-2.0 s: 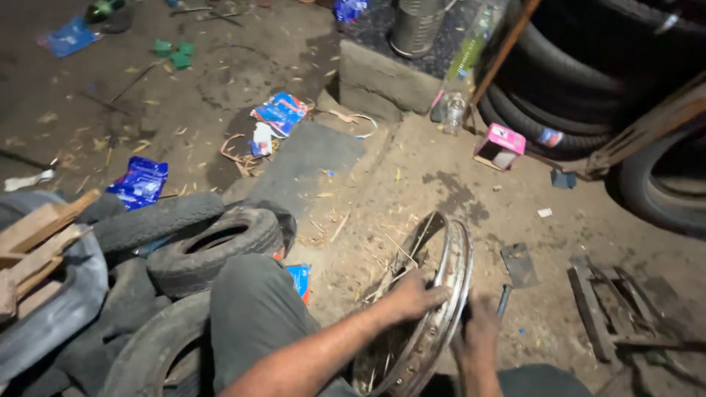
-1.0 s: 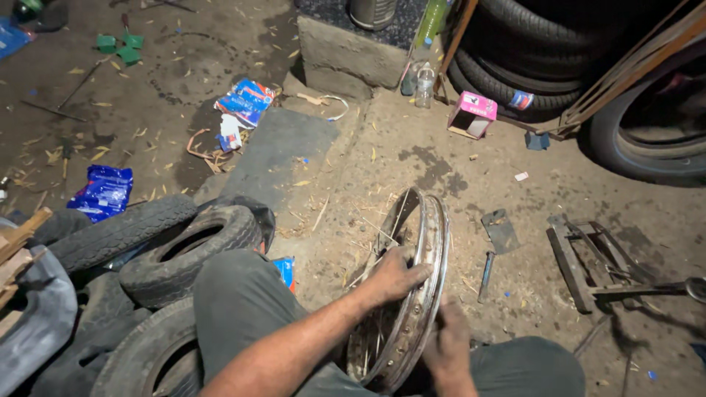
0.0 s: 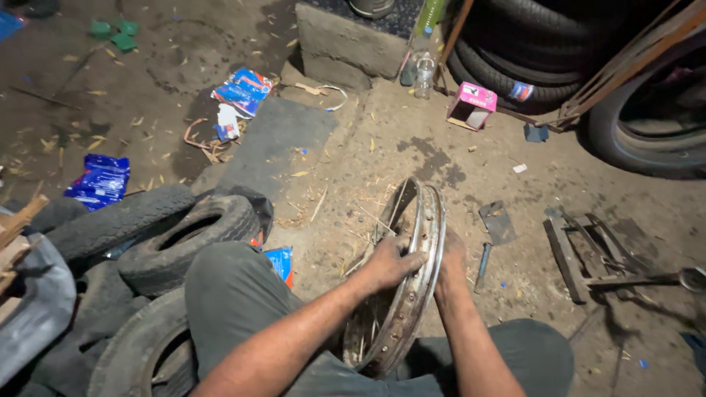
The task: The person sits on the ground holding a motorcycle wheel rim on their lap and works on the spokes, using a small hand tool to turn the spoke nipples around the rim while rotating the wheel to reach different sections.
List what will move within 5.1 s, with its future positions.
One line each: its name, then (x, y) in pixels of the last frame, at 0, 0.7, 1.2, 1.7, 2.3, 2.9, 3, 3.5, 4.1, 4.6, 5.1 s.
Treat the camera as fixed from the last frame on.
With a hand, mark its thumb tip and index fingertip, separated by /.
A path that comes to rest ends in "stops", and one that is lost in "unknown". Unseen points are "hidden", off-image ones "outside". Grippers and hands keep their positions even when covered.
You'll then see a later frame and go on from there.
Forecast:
left hand: (426, 257)/(423, 249) (429, 255)/(428, 250) (430, 253)/(423, 248) (431, 254)/(428, 254) (431, 249)/(422, 239) (435, 247)/(428, 227) (436, 245)/(420, 222) (433, 250)/(433, 238) (432, 249)/(430, 242) (427, 251)/(425, 248) (427, 250)/(422, 248)
right hand: (435, 228)/(426, 222) (435, 239)/(440, 221) (429, 293)/(435, 276) (426, 293)/(433, 267) (436, 248)/(438, 234) (434, 258)/(429, 239) (432, 269)/(432, 242) (438, 244)/(436, 227) (431, 282)/(443, 262) (415, 298)/(432, 274) (439, 231)/(432, 223)

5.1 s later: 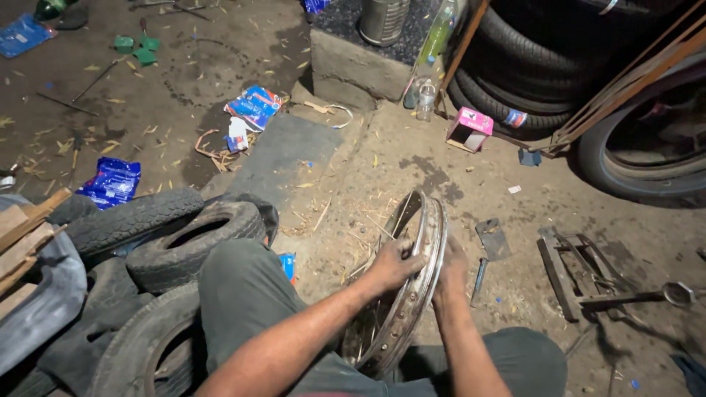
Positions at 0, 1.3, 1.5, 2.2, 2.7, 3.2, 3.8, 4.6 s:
spoked metal motorcycle wheel rim: (397, 285) (400, 284) (400, 284) (404, 281) (398, 286) (382, 277) (361, 272) (364, 270)
left hand: (426, 258)/(421, 257) (431, 261)/(433, 252) (431, 263)/(430, 256) (432, 262)/(420, 242) (422, 264)/(404, 244) (388, 237)/(370, 222) (365, 222)/(356, 215) (368, 220)/(361, 214)
right hand: (438, 242)/(431, 234) (441, 285)/(447, 271) (433, 300)/(443, 279) (457, 257)/(458, 253) (430, 268)/(417, 263) (400, 253)/(384, 244) (375, 241)/(366, 234) (372, 243)/(363, 239)

